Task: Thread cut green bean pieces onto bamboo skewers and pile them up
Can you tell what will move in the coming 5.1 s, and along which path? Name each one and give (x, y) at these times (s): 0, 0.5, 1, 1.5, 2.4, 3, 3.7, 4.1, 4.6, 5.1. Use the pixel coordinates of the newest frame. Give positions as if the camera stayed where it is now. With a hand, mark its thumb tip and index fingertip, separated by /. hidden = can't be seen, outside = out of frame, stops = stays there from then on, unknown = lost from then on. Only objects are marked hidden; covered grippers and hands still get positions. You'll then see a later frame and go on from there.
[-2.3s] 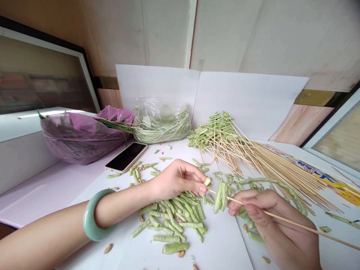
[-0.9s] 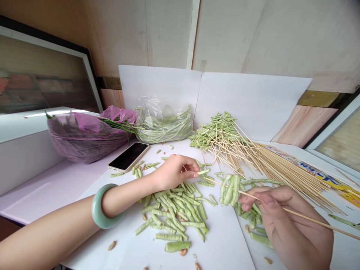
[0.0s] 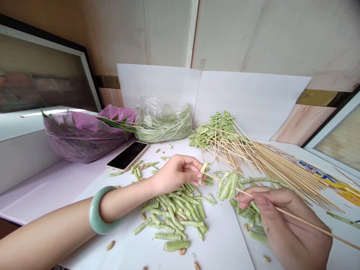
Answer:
bamboo skewer with green beans: (280, 209) (275, 214) (276, 221) (292, 208) (287, 216) (281, 218) (279, 198) (279, 191) (283, 191) (284, 192)
cut green bean piece: (203, 170) (204, 173) (212, 183) (232, 173) (223, 179) (217, 180) (213, 183) (217, 177) (219, 176) (220, 176)
short green bean piece: hidden hidden hidden hidden (200, 167) (202, 169) (208, 180) (212, 176) (214, 175) (215, 174)
left hand: (211, 178)/(206, 175) (214, 181)/(207, 178) (215, 191)/(222, 188) (199, 191)/(211, 192) (210, 173)/(202, 171) (211, 177)/(205, 174) (214, 182)/(211, 182) (202, 161)/(204, 170) (199, 172)/(200, 173) (201, 191)/(207, 197)
right hand: (257, 198)/(253, 204) (252, 201)/(253, 212) (242, 203)/(238, 209) (273, 192)/(273, 198) (259, 201)/(260, 204) (252, 202)/(251, 208) (250, 188)/(246, 194) (253, 179)/(252, 186) (254, 179)/(253, 183) (257, 178)/(256, 184)

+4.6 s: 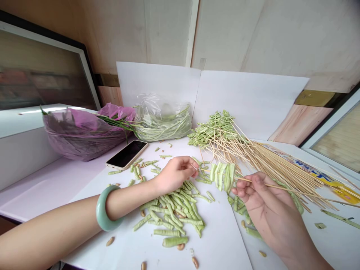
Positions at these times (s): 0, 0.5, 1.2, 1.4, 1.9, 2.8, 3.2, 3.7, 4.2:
bamboo skewer with green beans: (278, 188) (279, 189) (276, 203) (276, 204) (275, 208) (275, 196) (275, 194) (247, 162) (245, 162)
short green bean piece: (213, 173) (214, 172) (211, 173) (211, 173) (211, 173) (209, 173) (206, 175) hidden hidden
thin green bean piece: hidden hidden (202, 167) (202, 168) (202, 168) (205, 172) (202, 172) (184, 154) (185, 152)
left hand: (197, 170)/(199, 171) (199, 189)/(206, 194) (205, 175)/(203, 168) (208, 177)/(204, 170) (207, 175)/(203, 168) (212, 186)/(211, 169) (213, 181)/(207, 171) (195, 158)/(189, 158) (193, 156)/(187, 151)
right hand: (251, 176)/(250, 181) (254, 176)/(253, 181) (248, 188)/(245, 195) (248, 188)/(244, 193) (248, 192)/(245, 200) (247, 183)/(247, 190) (245, 183)/(243, 188) (276, 166)/(278, 165) (272, 175)/(263, 175)

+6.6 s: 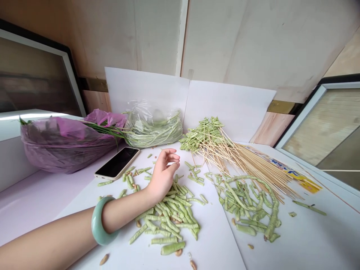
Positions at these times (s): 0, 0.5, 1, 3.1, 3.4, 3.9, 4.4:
bamboo skewer with green beans: hidden hidden (279, 191) (262, 228) (262, 227) (254, 242) (276, 218)
cut green bean piece: hidden hidden hidden (202, 189) (202, 188) (210, 213) (240, 203)
left hand: (180, 163)/(175, 153) (183, 184)/(189, 185) (185, 213)/(193, 215) (206, 193)/(204, 184) (206, 193)/(205, 185) (211, 221)/(216, 211) (196, 225)/(202, 217)

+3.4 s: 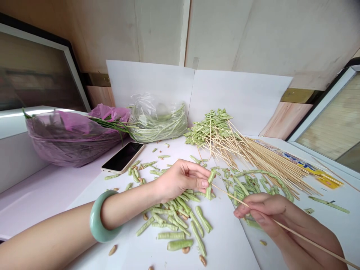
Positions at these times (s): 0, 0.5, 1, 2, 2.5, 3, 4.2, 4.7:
bamboo skewer with green beans: (281, 225) (271, 240) (298, 215) (281, 232) (274, 231) (268, 232) (268, 228) (265, 231)
cut green bean piece: (210, 182) (220, 207) (253, 198) (244, 206) (239, 206) (236, 207) (235, 197) (230, 199)
left hand: (216, 187)/(213, 179) (222, 216)/(226, 206) (204, 219)/(210, 211) (219, 184)/(210, 181) (221, 186)/(210, 183) (215, 189)/(216, 184) (191, 175)/(201, 165) (197, 183)/(206, 177)
right hand: (254, 208)/(249, 220) (235, 218)/(233, 230) (264, 198)/(265, 209) (257, 217)/(255, 220) (253, 216)/(250, 219) (248, 220)/(244, 223) (245, 208)/(241, 211) (240, 206)/(235, 211)

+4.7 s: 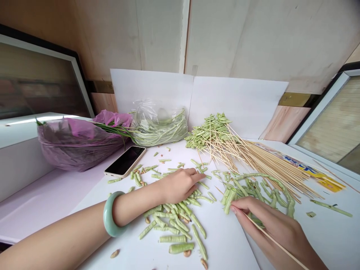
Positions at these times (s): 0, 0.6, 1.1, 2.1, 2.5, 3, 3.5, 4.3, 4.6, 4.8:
bamboo skewer with green beans: (264, 232) (262, 232) (258, 233) (267, 237) (280, 231) (278, 240) (292, 228) (282, 234) (287, 232) (286, 236)
cut green bean piece: (230, 202) (230, 202) (230, 208) (231, 211) (236, 210) (226, 214) (240, 203) (237, 208) stops
cut green bean piece: hidden hidden (205, 181) (212, 192) (213, 193) (216, 205) (229, 196) (225, 201) stops
left hand: (198, 186)/(207, 180) (195, 186)/(205, 185) (214, 188)/(208, 182) (218, 203)/(215, 190) (216, 197)/(214, 187) (220, 210)/(222, 194) (196, 202)/(204, 206) (220, 196)/(211, 185) (221, 199)/(211, 187) (221, 199)/(211, 188)
right hand: (240, 208)/(235, 213) (242, 211)/(237, 216) (245, 219)/(239, 220) (244, 219)/(244, 230) (252, 212)/(268, 228) (240, 216)/(258, 232) (253, 207)/(273, 223) (249, 211)/(266, 229) (249, 210)/(268, 230) (246, 211)/(263, 227)

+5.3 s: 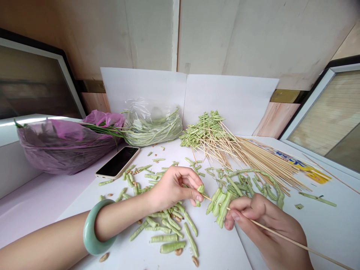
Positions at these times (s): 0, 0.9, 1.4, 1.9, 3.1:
bamboo skewer with green beans: (273, 232) (269, 227) (259, 234) (262, 233) (270, 223)
cut green bean piece: (224, 208) (226, 205) (223, 209) (218, 208) (224, 197)
cut green bean piece: (200, 194) (201, 191) (201, 195) (204, 199) (210, 188)
left hand: (208, 199)/(202, 189) (206, 195)/(201, 186) (207, 200)/(202, 193) (210, 205)/(205, 194) (203, 171)/(196, 175)
right hand: (235, 210)/(254, 228) (239, 208)/(255, 227) (232, 217)/(246, 234) (231, 212)/(247, 229) (236, 201)/(247, 218)

